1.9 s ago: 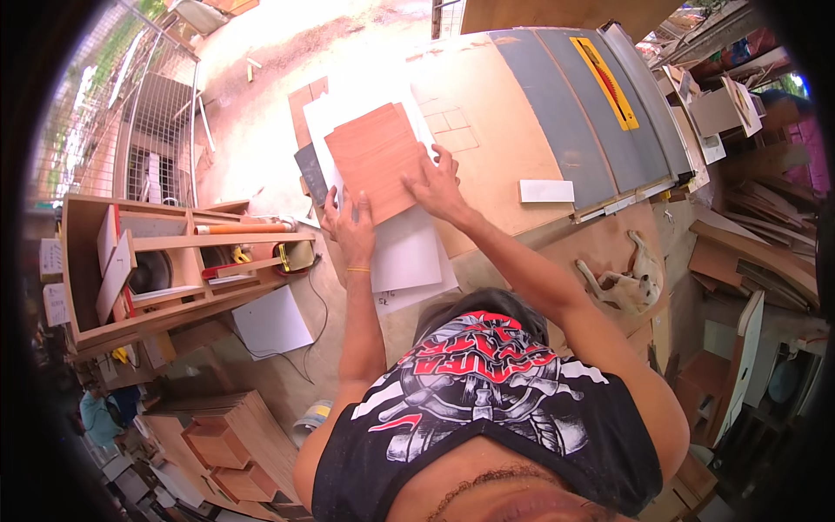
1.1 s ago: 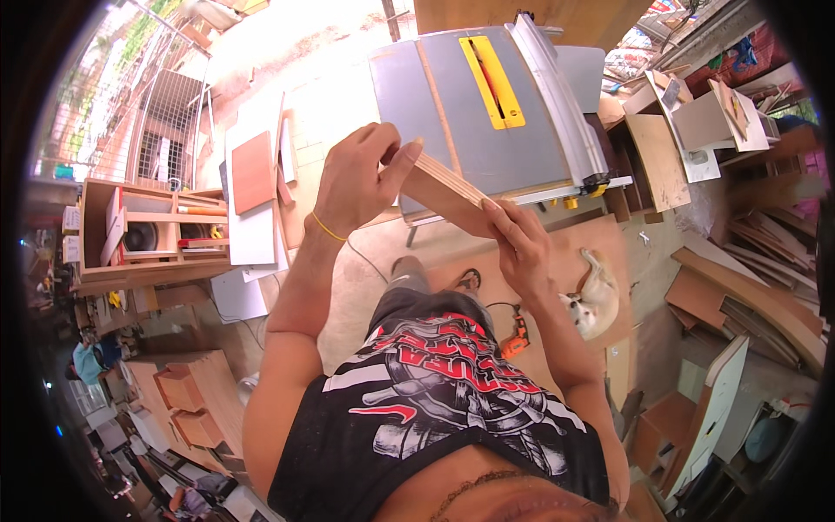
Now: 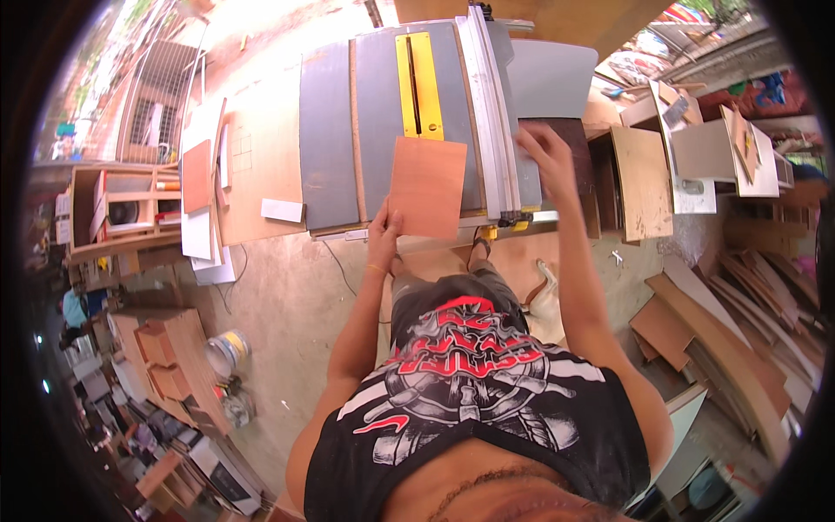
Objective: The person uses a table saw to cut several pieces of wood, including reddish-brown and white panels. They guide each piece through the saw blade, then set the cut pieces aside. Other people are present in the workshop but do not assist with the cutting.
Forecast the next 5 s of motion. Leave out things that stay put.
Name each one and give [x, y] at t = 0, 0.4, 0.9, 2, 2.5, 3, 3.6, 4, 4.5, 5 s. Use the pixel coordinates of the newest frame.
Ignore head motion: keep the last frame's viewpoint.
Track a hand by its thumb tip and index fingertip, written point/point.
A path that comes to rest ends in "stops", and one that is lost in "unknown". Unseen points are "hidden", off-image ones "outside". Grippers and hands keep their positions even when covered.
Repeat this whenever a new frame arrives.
reddish-brown wood panel: [427, 187] [453, 165] [453, 159] [452, 160] [450, 161] [450, 160] [451, 177] [454, 164] [458, 173] [456, 171]
left hand: [399, 214]/[393, 198] [440, 199]/[415, 175] [446, 211]/[419, 172] [442, 213]/[417, 172] [441, 212]/[417, 172] [438, 210]/[415, 174] [443, 231]/[426, 210] [368, 215]/[370, 208] [382, 213]/[375, 207] [373, 223]/[370, 220]
right hand: [525, 137]/[520, 133] [539, 239]/[534, 239] [538, 217]/[532, 216] [544, 213]/[535, 213] [549, 226]/[538, 226] [496, 290]/[486, 287] [452, 152]/[453, 132] stops

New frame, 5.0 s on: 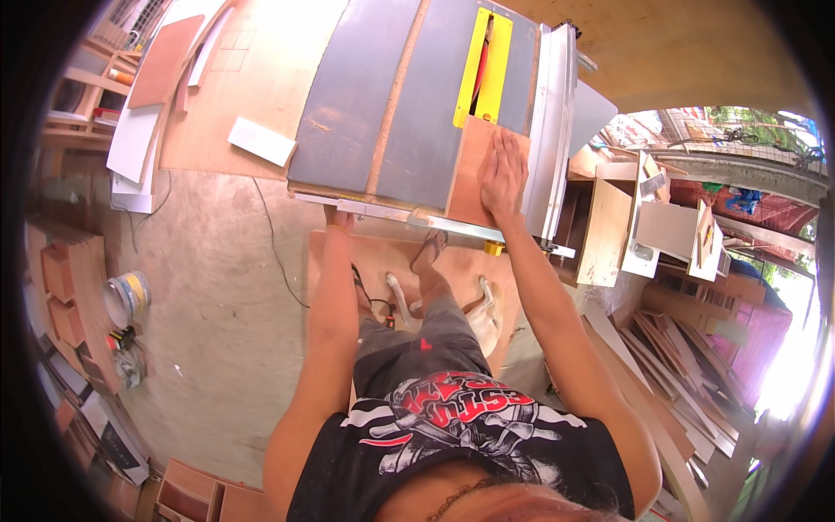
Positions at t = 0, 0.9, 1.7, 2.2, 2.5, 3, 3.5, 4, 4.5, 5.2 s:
reddish-brown wood panel: [485, 172] [492, 136] [496, 115] [499, 99] [503, 90] [505, 79] [506, 65] [512, 46] [519, 18] [517, 14]
left hand: [343, 192]/[339, 186] [328, 273]/[323, 274] [338, 274]/[335, 274] [337, 275]/[333, 274] [337, 271]/[333, 272] [336, 266]/[332, 267] [336, 264]/[331, 264] [340, 266]/[336, 268] [339, 266]/[334, 273] [338, 252]/[331, 256]
right hand: [495, 154]/[500, 134] [503, 119]/[506, 102] [510, 98]/[510, 83] [512, 82]/[514, 69] [514, 74]/[516, 61] [516, 61]/[517, 50] [518, 50]/[519, 40] [519, 28]/[520, 20] [520, 3]/outside [511, 13]/[512, 8]

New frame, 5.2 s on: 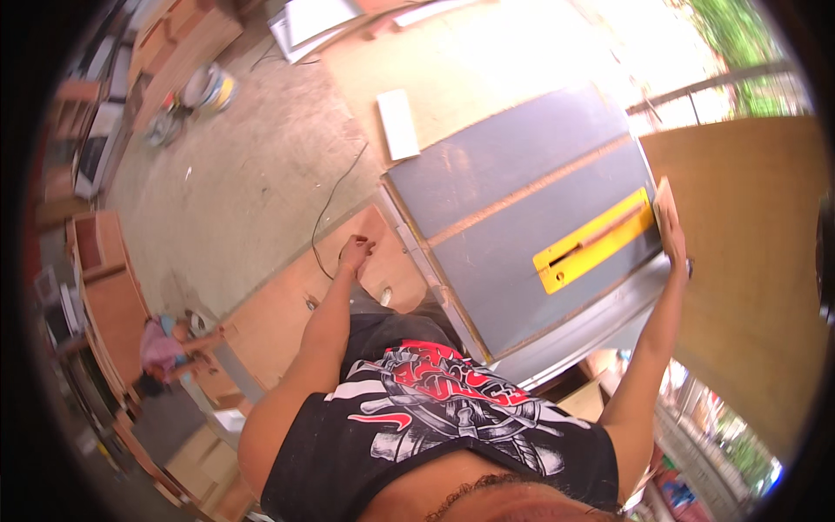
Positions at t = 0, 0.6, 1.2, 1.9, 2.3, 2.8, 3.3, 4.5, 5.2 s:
reddish-brown wood panel: [667, 215] [645, 126] [487, 72] stops
reddish-brown wood panel: outside outside outside [261, 140] [367, 321] [392, 344] [447, 343] [526, 308] [552, 292]
left hand: [372, 243]/[365, 239] [332, 239]/[331, 239] [273, 272]/[273, 273] [303, 170]/[321, 139] [360, 273]/[383, 244] [378, 268]/[409, 266] [434, 284]/[447, 259] [294, 279]/[294, 279] [340, 260]/[341, 263]
right hand: [663, 210]/[668, 206] [663, 138]/[666, 128] outside/[426, 18] [325, 197]/[335, 200] [376, 335]/[401, 336] [393, 368]/[425, 345] [446, 366]/[468, 353] [550, 299]/[571, 287] [573, 287]/[591, 274]

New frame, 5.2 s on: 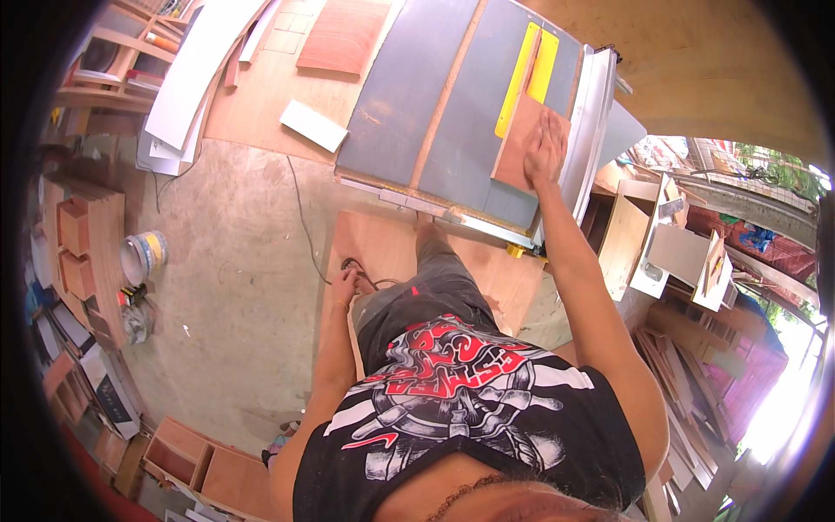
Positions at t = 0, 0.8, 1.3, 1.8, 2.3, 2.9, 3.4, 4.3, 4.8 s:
reddish-brown wood panel: [528, 145] [538, 120] [543, 111] [537, 108] [540, 104] [544, 99] [547, 91] [549, 76] [554, 69]
left hand: [355, 269]/[358, 270] [356, 255]/[360, 257] [362, 255]/[365, 257] [339, 269]/[343, 271] [342, 287]/[346, 288] [344, 273]/[349, 276] [342, 272]/[347, 273] [348, 271]/[353, 273] [348, 271]/[354, 274]
right hand: [540, 132]/[545, 112] [548, 105]/[553, 89] [555, 90]/[560, 78] [557, 90]/[564, 74] [549, 98]/[554, 83] [553, 93]/[556, 77] [555, 85]/[558, 70] [558, 71]/[561, 58] [560, 59]/[563, 48]

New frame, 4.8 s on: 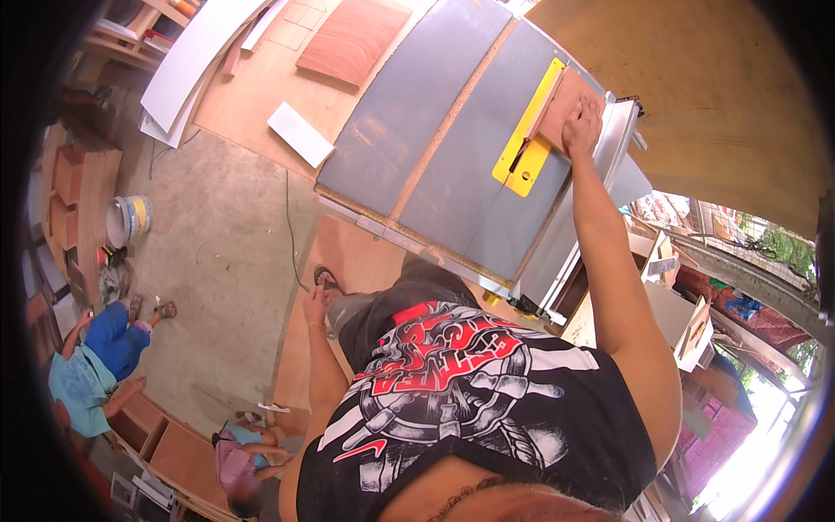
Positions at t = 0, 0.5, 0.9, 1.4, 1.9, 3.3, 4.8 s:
reddish-brown wood panel: [570, 112] [581, 77] [586, 62] [585, 71] [582, 17] [365, 27] [365, 27]
long white panel: [196, 56] [196, 56] [196, 56] [196, 56] [196, 56] [204, 40] [435, 336]
left hand: [321, 283]/[327, 287] [322, 305]/[329, 311] [324, 303]/[331, 306] [320, 310]/[325, 311] [310, 307]/[316, 306] [255, 356]/[261, 352] [381, 335]/[374, 310]
right hand: [580, 104]/[585, 92] [589, 72]/[593, 63] [594, 58]/[598, 51] [583, 74]/[583, 65] [598, 33]/[594, 22] [223, 69]/[261, 63] [444, 350]/[445, 339]

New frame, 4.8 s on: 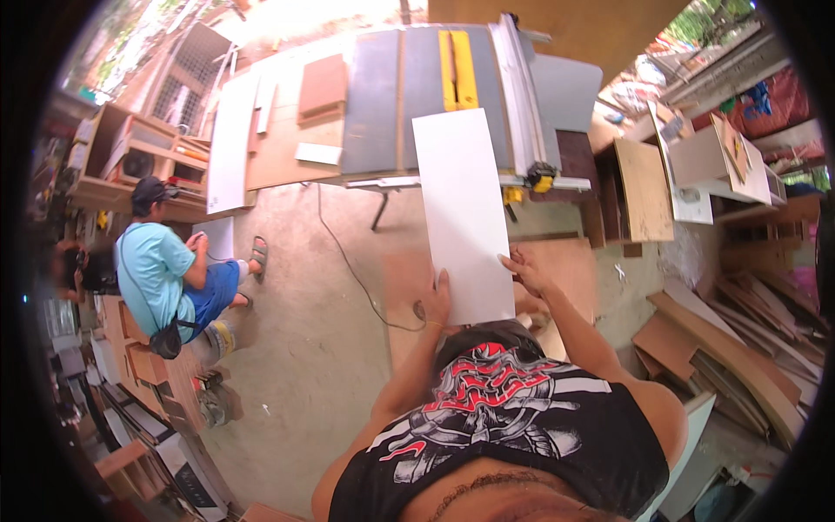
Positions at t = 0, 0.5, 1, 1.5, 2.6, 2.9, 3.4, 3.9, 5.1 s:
long white panel: [466, 215] [486, 208] [482, 212] [480, 223] [454, 299] [450, 268] [470, 227] [486, 222] [483, 193]
left hand: [446, 274]/[433, 262] [439, 272]/[438, 261] [429, 269]/[430, 259] [450, 278]/[438, 261] [370, 298]/[362, 278] [391, 314]/[379, 301] [429, 287]/[417, 272] [437, 257]/[445, 246] [459, 256]/[449, 238]
right hand: [505, 261]/[503, 256] [505, 260]/[510, 231] [489, 264]/[497, 236] [512, 232]/[510, 232] [479, 245]/[492, 229] [421, 254]/[430, 236] [482, 200]/[489, 191] [521, 205]/[514, 207] [487, 135]/[489, 117]

